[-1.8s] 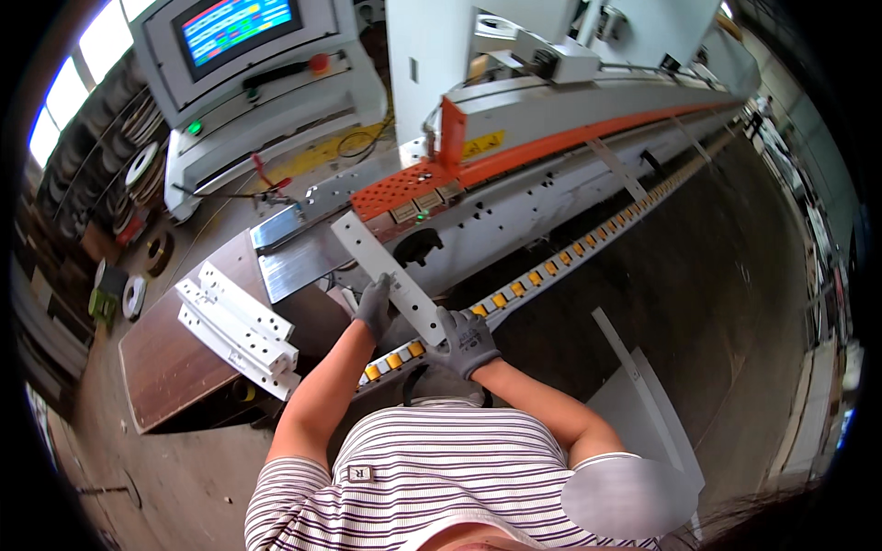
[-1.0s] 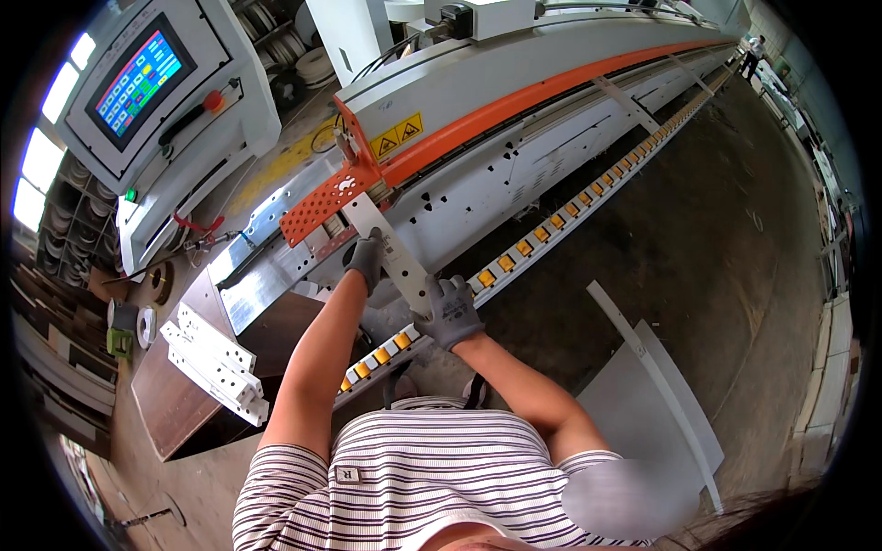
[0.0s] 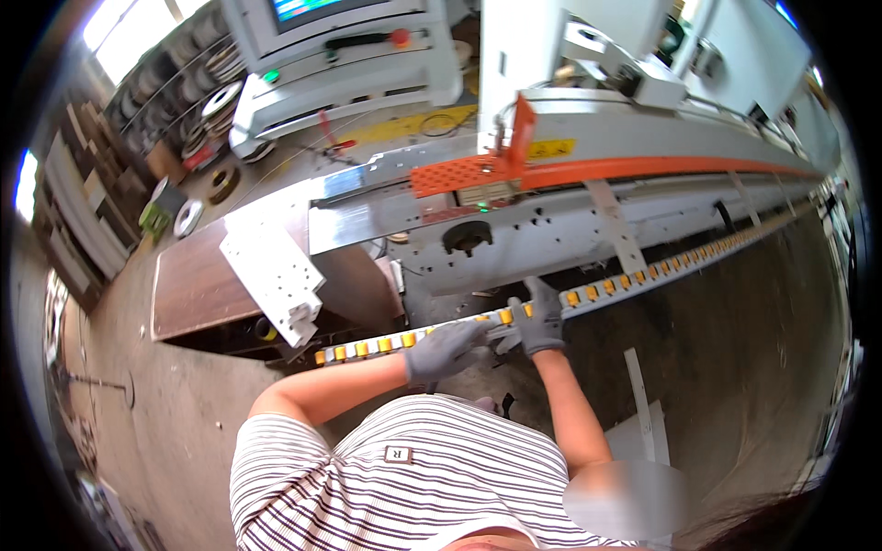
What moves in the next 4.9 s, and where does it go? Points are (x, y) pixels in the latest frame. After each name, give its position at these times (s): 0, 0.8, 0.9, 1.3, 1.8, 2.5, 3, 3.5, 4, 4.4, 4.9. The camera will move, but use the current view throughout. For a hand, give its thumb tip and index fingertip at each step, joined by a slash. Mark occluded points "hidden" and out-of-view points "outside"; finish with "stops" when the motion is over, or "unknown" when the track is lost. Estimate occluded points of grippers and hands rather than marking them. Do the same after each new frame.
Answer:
white drilled board: hidden hidden hidden hidden hidden (239, 286) (241, 281) (431, 275) (504, 275) (508, 266) (516, 258)
white drilled board: (281, 264) (264, 267) (264, 265) (265, 269) (261, 264) (278, 263) (294, 303) (460, 293) (544, 302) (548, 313) (553, 306)
left hand: (481, 349)/(487, 320) (292, 345)/(304, 334) (292, 342)/(304, 331) (285, 331)/(301, 319) (285, 324)/(298, 311) (305, 317)/(317, 310) (289, 281)/(319, 277) (442, 265)/(464, 273) (481, 239)/(497, 250) (473, 227)/(490, 236) (474, 210)/(496, 229)
right hand: (513, 303)/(528, 280) (296, 327)/(301, 306) (296, 326)/(302, 305) (298, 320)/(308, 305) (307, 301)/(311, 289) (312, 308)/(322, 282) (356, 351)/(354, 322) (466, 379)/(484, 341) (525, 378)/(551, 354) (535, 398)/(563, 371) (541, 402)/(567, 371)

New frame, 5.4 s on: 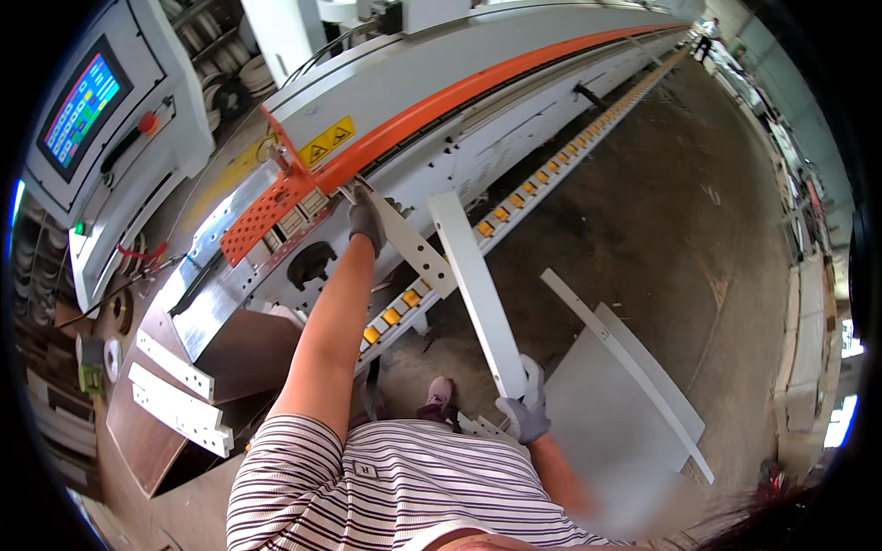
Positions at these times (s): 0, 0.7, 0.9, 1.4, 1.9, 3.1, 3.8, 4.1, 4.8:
white drilled board: (402, 237) (533, 89) stops
white drilled board: (477, 293) (265, 408) (263, 378) (284, 321) (324, 234) (582, 83) stops
white drilled board: (174, 365) (174, 365) (174, 365) (174, 365) (174, 365) (174, 365) (232, 376) (304, 313) (329, 269)
left hand: (359, 187)/(379, 194) (326, 290)/(333, 288) (316, 276)/(324, 273) (300, 249)/(321, 247) (326, 226)/(345, 232) (282, 442)/(280, 430) (232, 365)/(247, 350) (302, 284)/(321, 280) (313, 233)/(333, 237)
right hand: (503, 401)/(519, 361) (395, 353)/(391, 365) (376, 341)/(375, 351) (361, 325)/(363, 336) (390, 302)/(388, 315) (256, 369)/(261, 369) (284, 381)/(291, 381) (353, 375)/(369, 333) (363, 323)/(382, 299)

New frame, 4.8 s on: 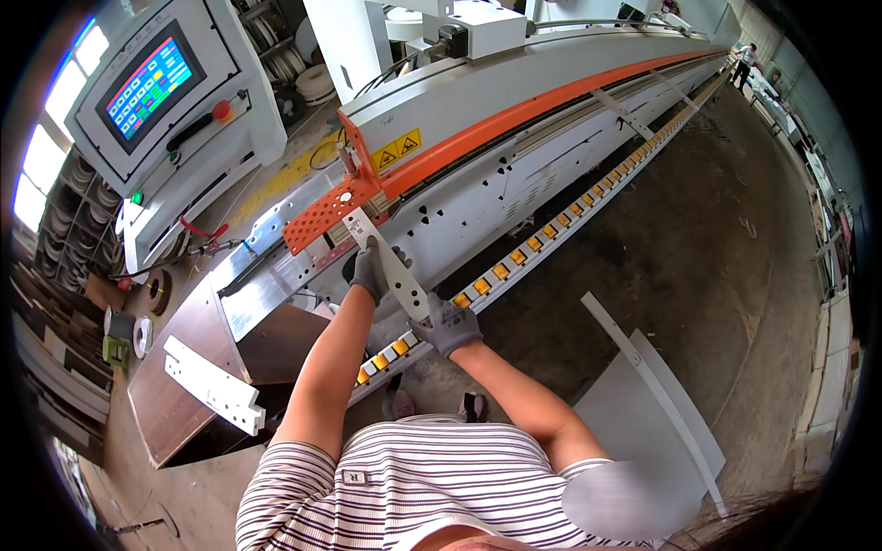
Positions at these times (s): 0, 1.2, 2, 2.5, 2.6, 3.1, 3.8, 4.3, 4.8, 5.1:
white drilled board: (389, 266) (576, 147) (576, 147) (576, 147) (576, 147) (576, 147) (576, 147) (576, 147) hidden hidden
white drilled board: (211, 371) (199, 379) (262, 376) (364, 318) (376, 303) (397, 277) (478, 226) (354, 323) stops
white drilled board: (209, 394) (209, 394) (209, 394) (209, 394) (209, 394) (209, 394) (209, 394) (209, 394) (205, 402) (295, 367)
left hand: (371, 235)/(389, 242) (260, 388)/(243, 364) (273, 357)/(282, 355) (366, 263)/(382, 265) (374, 251)/(388, 254) (369, 240)/(387, 248) (435, 194)/(445, 204) (303, 341)/(286, 319) (241, 407)/(230, 405) (335, 387)/(338, 383)
right hand: (412, 322)/(432, 302) (441, 338)/(441, 320) (355, 395)/(339, 365) (429, 373)/(445, 339) (432, 363)/(448, 330) (430, 351)/(439, 321) (497, 298)/(507, 269) (520, 375)/(527, 359) (415, 369)/(412, 360) (373, 391)/(373, 396)

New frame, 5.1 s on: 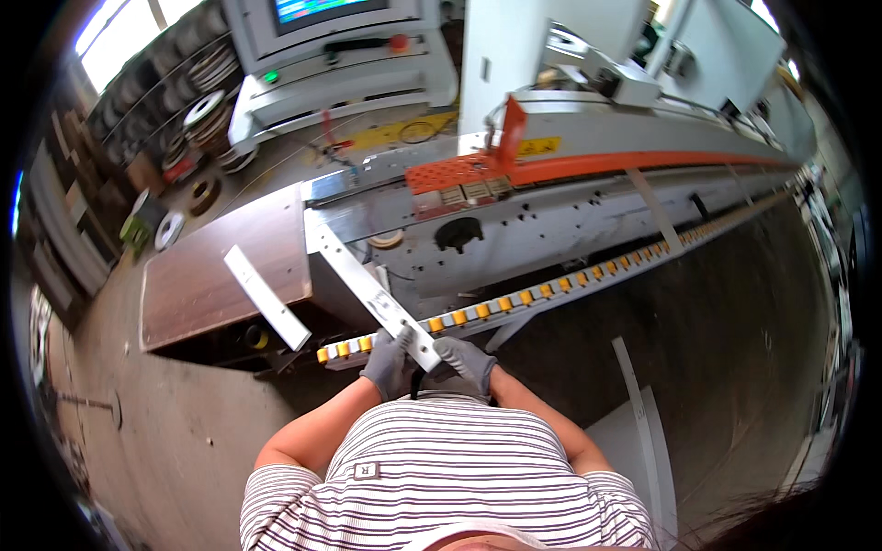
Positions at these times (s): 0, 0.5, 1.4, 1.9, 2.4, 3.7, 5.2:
white drilled board: (373, 293) (479, 265) (500, 254) (552, 241) (610, 229) stops
white drilled board: (266, 298) (266, 298) (266, 298) (266, 298) (268, 290) (462, 271) (514, 239)
left hand: (408, 325)/(407, 325) (472, 237)/(477, 244) (489, 217)/(490, 225) (545, 208)/(543, 217) (309, 282)/(281, 264) (453, 238)/(452, 242) (493, 202)/(503, 215)
right hand: (439, 343)/(430, 350) (500, 324)/(492, 330) (534, 312)/(521, 320) (589, 292)/(574, 302) (550, 391)/(542, 395) (501, 327)/(497, 329) (535, 285)/(528, 297)

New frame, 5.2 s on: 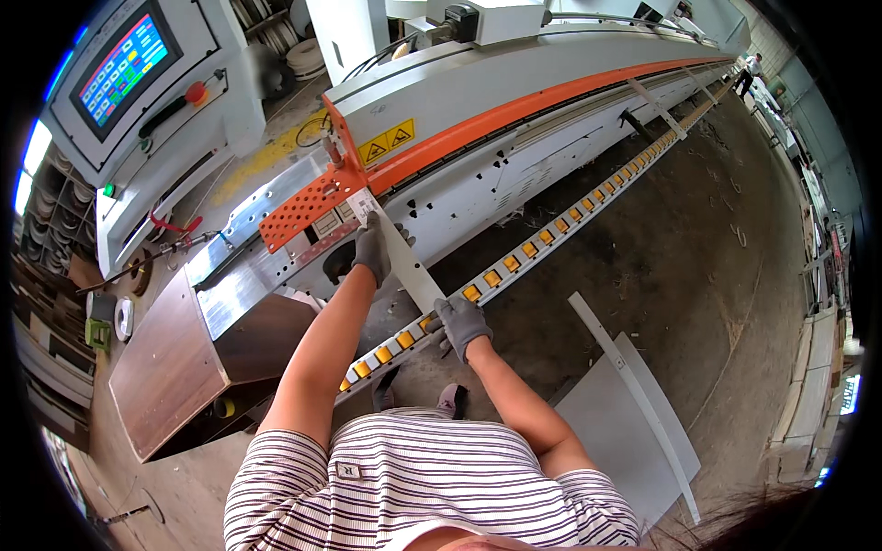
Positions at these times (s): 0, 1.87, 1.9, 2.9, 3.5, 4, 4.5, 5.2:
stack of white drilled boards: hidden (501, 515) (501, 515) (468, 506) (440, 491) (428, 483) (416, 474) (369, 430)
left hand: (371, 211)/(389, 219) (455, 481)/(447, 474) (459, 483)/(450, 477) (461, 469)/(459, 468) (407, 468)/(418, 468) (418, 464)/(429, 471) (410, 462)/(426, 469) (311, 467)/(370, 434)
right hand: (438, 299)/(436, 313) outside outside (516, 543)/(510, 537) (472, 523)/(495, 503) (446, 512)/(463, 484) (428, 511)/(454, 481) (381, 488)/(373, 432)

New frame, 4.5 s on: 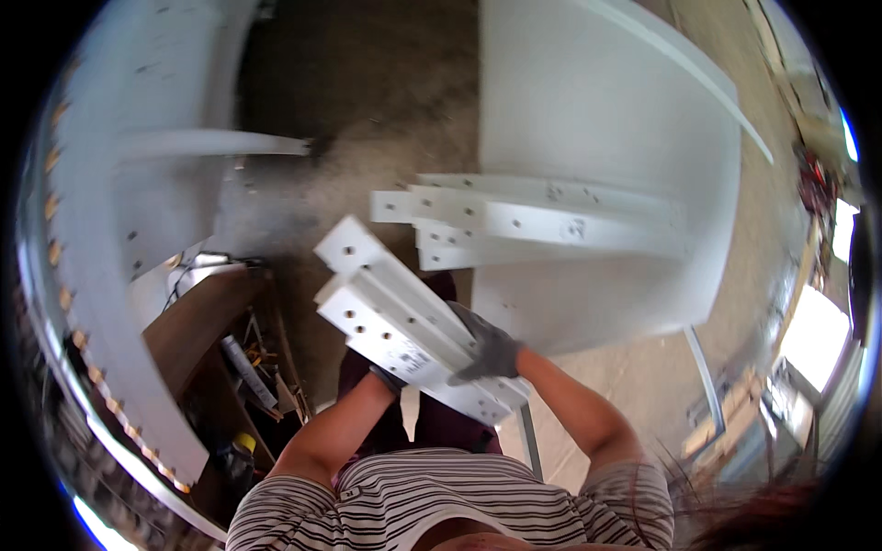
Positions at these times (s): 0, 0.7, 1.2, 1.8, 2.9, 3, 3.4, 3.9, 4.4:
stack of white drilled boards: (413, 328) (120, 441) (131, 446) (125, 454) (128, 441) (130, 448) (138, 453) (130, 461) (130, 461)
white drilled board: hidden hidden hidden hidden (96, 404) (102, 416) (103, 429) (82, 397) (82, 359)
left hand: (393, 321)/(420, 310) (152, 532)/(135, 429) (128, 478)/(126, 449) (134, 477)/(134, 475) (140, 460)/(128, 462) (143, 467)/(132, 466) (140, 469)/(136, 469) (117, 470)/(111, 464) (80, 368)/(83, 344)
right hand: (455, 382)/(452, 302) (137, 549)/(104, 437) (107, 483)/(121, 458) (140, 480)/(91, 438) (116, 454)/(124, 423) (125, 473)/(128, 441) (132, 446)/(126, 407) (92, 390)/(106, 375) (88, 364)/(110, 336)

